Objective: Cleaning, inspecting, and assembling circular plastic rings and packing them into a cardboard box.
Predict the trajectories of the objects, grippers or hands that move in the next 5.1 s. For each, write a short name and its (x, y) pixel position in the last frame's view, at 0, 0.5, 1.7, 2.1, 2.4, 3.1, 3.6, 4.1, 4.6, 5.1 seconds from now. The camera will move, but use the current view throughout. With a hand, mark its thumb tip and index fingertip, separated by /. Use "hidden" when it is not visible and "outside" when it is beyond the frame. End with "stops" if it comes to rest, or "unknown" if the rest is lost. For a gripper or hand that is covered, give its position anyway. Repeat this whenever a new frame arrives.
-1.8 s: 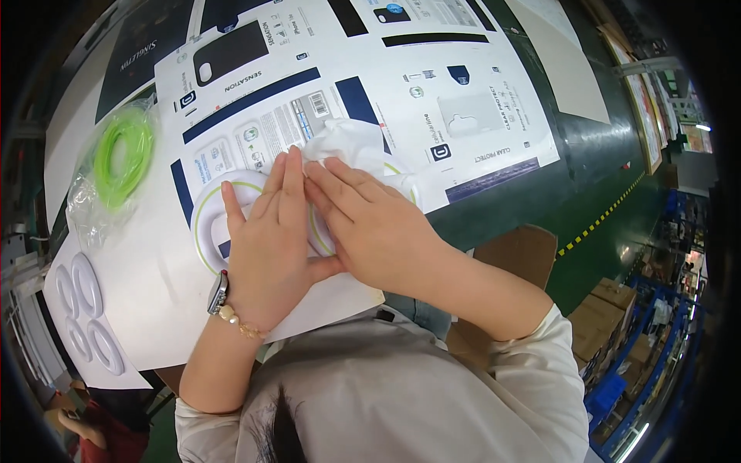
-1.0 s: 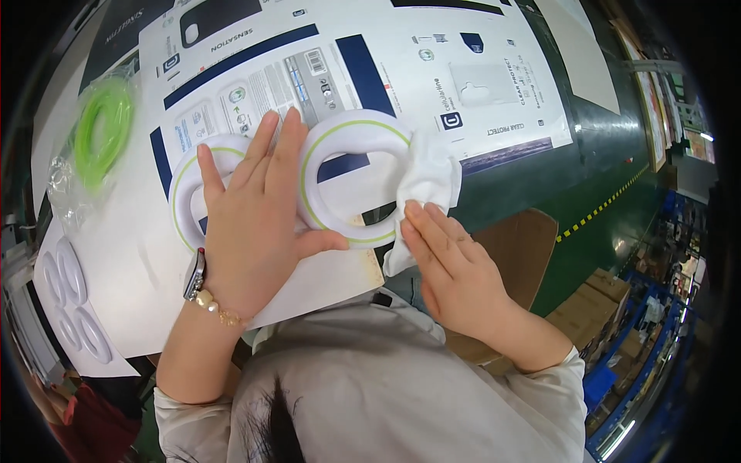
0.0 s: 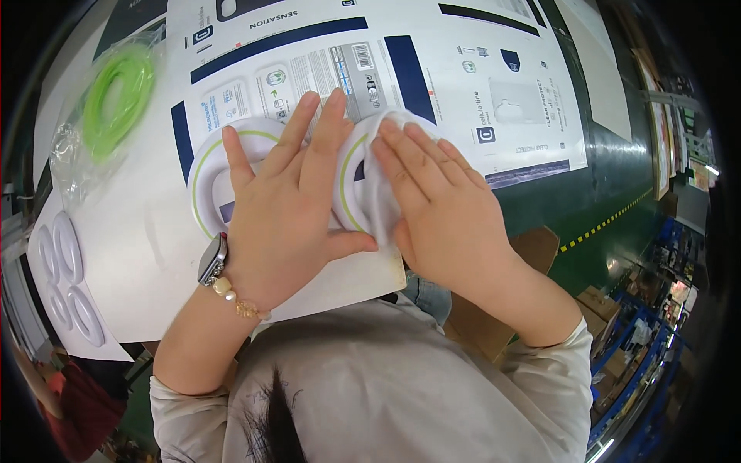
white wiping cloth: (391, 168) (411, 147) (486, 94) stops
white ring with green stripe: (245, 181) (245, 181) (245, 181) (245, 181) (245, 181) (245, 181) (245, 181) (245, 181) (245, 181) (206, 175)
white ring with green stripe: hidden hidden hidden hidden hidden hidden (471, 263) (546, 207) (523, 172) (520, 166)
left hand: (356, 244)/(337, 101) (374, 244)/(347, 131) (359, 237)/(365, 136) (530, 226)/(562, 166) unknown
right hand: (412, 209)/(385, 145) (422, 183)/(414, 121) (588, 211)/(595, 184) (419, 244)/(415, 241) (420, 219)/(422, 220) (429, 200)/(431, 201) (459, 276)/(472, 272) (531, 272)/(549, 248) (535, 246)/(533, 224) (559, 200)/(566, 183)

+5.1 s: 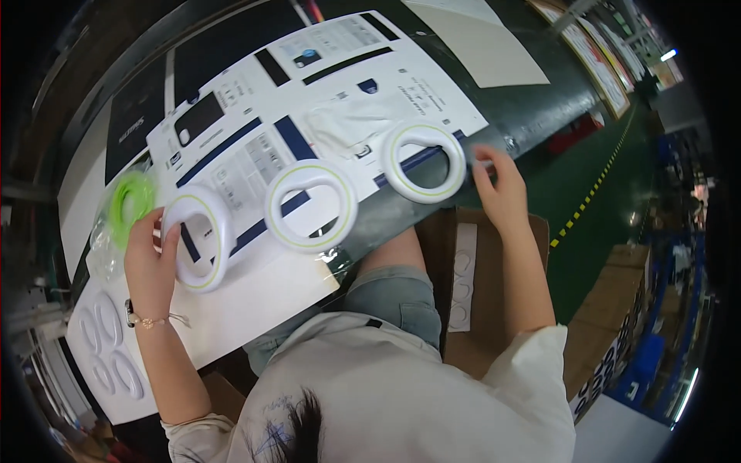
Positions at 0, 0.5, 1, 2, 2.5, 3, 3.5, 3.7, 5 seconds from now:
white wiping cloth: (345, 124) (345, 124) (345, 124) (345, 124) (345, 124) (345, 124) (338, 124) (274, 148) (166, 257)
white ring with green stripe: (195, 238) (439, 156) (442, 150) (442, 150) (442, 150) (439, 150) (473, 128) (493, 114) (497, 112)
white ring with green stripe: (310, 206) (310, 206) (310, 206) (310, 206) (289, 210) (242, 222) (157, 290) stops
white ring with green stripe: (424, 162) (424, 162) (424, 162) (424, 162) (424, 162) (435, 158) (469, 135) (490, 119) (500, 116)
left hand: (173, 230)/(161, 212) (416, 135)/(400, 122) (363, 112)/(351, 93) (290, 298)/(288, 251) (290, 263)/(289, 244) (253, 262)/(239, 236) (343, 152)/(345, 114) (276, 174)/(281, 136) (182, 299)/(172, 240)
right hand: (477, 171)/(476, 152) (478, 135)/(476, 125) (476, 155)/(482, 139) (475, 88)/(485, 80) (469, 136)/(472, 121) (460, 149)/(472, 131) (491, 128)/(499, 120) (508, 119)/(517, 118) (508, 107)/(530, 92)

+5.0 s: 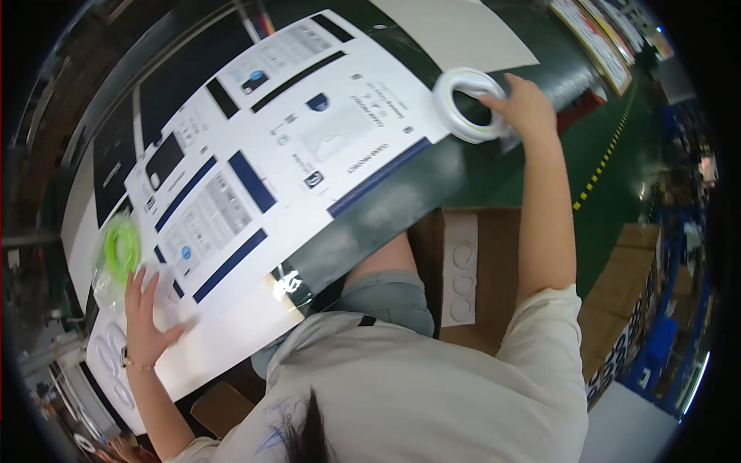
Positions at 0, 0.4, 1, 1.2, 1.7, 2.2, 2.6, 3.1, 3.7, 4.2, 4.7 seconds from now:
white ring with green stripe: (472, 103) (494, 106) (494, 106) (494, 106) (494, 106) (494, 106) (494, 106) (381, 109) (320, 89) (280, 185) (371, 285)
white ring with green stripe: (475, 109) (410, 129) stops
white printed packaging sheet: (249, 148) (250, 147) (249, 139) (246, 143) (349, 151) (485, 344) (471, 343) (501, 384) (530, 380) (503, 379) (605, 398)
left hand: (176, 328)/(158, 279) (253, 289)/(220, 233) (270, 282)/(227, 232) (272, 282)/(226, 234) (186, 287)/(154, 253) (314, 274)/(330, 243) (321, 273)/(338, 231) (369, 152)/(375, 131) (300, 83)/(311, 88) (272, 215)/(282, 183) (347, 325)/(381, 318)
right hand: (484, 97)/(510, 75) (384, 80)/(411, 73) (391, 63)/(390, 39) (379, 61)/(356, 34) (581, 177)/(588, 156) (476, 422)/(484, 419) (475, 402)/(480, 398) (531, 445)/(540, 439) (507, 458)/(510, 452) (447, 435)/(448, 433) (532, 398)/(532, 395)

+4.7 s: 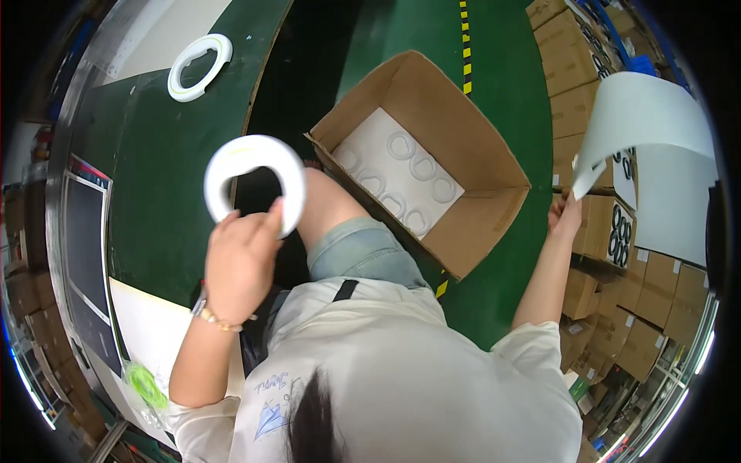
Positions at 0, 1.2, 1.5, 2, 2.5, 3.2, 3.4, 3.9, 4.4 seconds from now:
white ring with green stripe: (255, 188) (260, 184) (247, 175) (348, 153) (387, 141) (407, 142) (376, 115) hidden hidden
white ring with green stripe: (199, 67) (199, 67) (199, 67) (199, 67) (199, 67) (199, 67) (199, 67) (199, 67) (233, 97)
white printed packaging sheet: (637, 127) (112, 157) (117, 156) (138, 122) hidden hidden hidden (120, 151) (94, 132)
left hand: (269, 241)/(282, 205) (293, 227)/(290, 187) (277, 216)/(279, 177) (351, 195)/(359, 168) (222, 184)/(179, 134) unknown
right hand: (571, 190)/(569, 186) (167, 47)/(165, 42) (182, 45)/(190, 32) (369, 160)/(374, 150) (396, 146)/(405, 149) (401, 151)/(418, 150) (412, 152)/(420, 146) (235, 132)/(243, 137) (225, 25)/(212, 26)

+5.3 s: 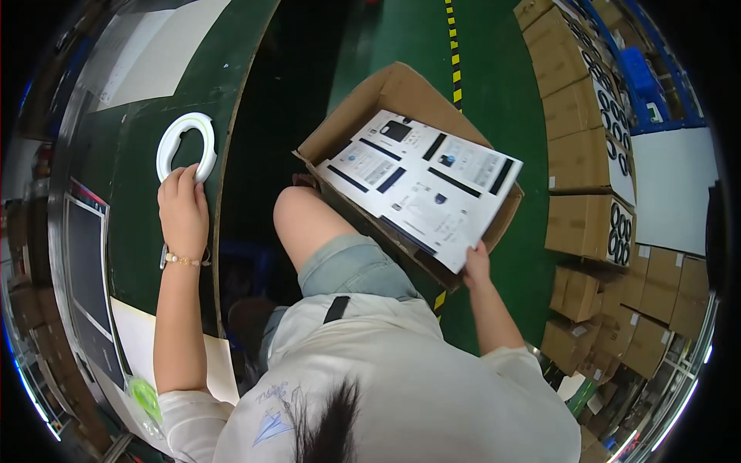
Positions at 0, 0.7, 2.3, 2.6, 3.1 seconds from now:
white ring with green stripe: (186, 150) (163, 174) hidden hidden hidden
white printed packaging sheet: (419, 179) (391, 183) (392, 183) (392, 183) hidden
left hand: (196, 184)/(194, 166) (177, 206)/(176, 184) (274, 166)/(260, 119) (261, 144)/(225, 111) (214, 412)/(189, 411)
right hand: (467, 246)/(468, 234) (419, 238)/(426, 231) (369, 155)/(381, 159) (383, 129)/(386, 122) (118, 162)/(103, 161)

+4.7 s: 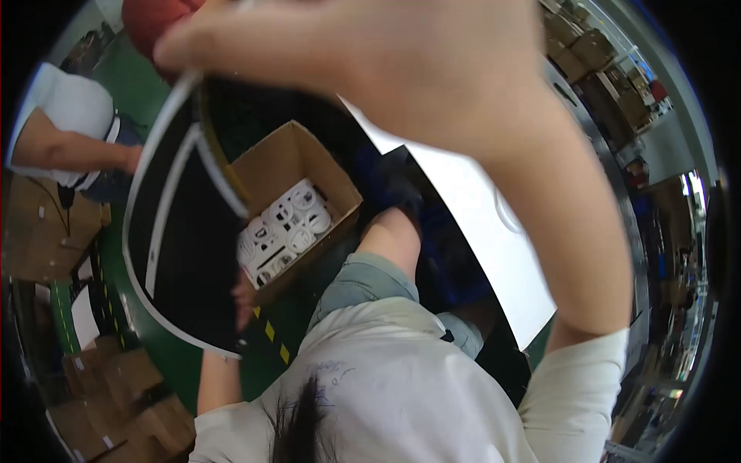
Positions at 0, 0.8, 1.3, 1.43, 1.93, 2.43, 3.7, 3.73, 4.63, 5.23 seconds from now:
white wiping cloth: hidden (528, 200) (528, 200) (528, 200) (535, 230) (545, 239) hidden hidden (563, 308) (568, 317)
white ring with green stripe: hidden (517, 210) (517, 210) (517, 210) (517, 210) (362, 169) (335, 240) (333, 238) hidden hidden
black printed sheet: (185, 220) (267, 246) (277, 250) (275, 246) (279, 243) (282, 239) (282, 239) (282, 239) (282, 239) hidden
plain white plastic ring: hidden (404, 106) (404, 106) (404, 106) (404, 106) (404, 106) hidden hidden (397, 104) (523, 291)
left hand: (225, 285)/(240, 280) (213, 274)/(200, 265) (243, 265)/(219, 263) (239, 244)/(225, 235) (507, 187)/(503, 178) (338, 152)/(332, 142) (330, 243)/(312, 239) (328, 240)/(311, 237) (392, 88)/(389, 75) (533, 307)/(533, 309)
right hand: (300, 64)/(237, 57) (347, 251)/(327, 229) (469, 293)/(453, 281) (530, 273)/(523, 263) (538, 232)/(542, 227) (548, 246)/(549, 232) (515, 259)/(535, 221) (512, 258)/(528, 216) (549, 331)/(557, 319) (545, 337)/(558, 323)

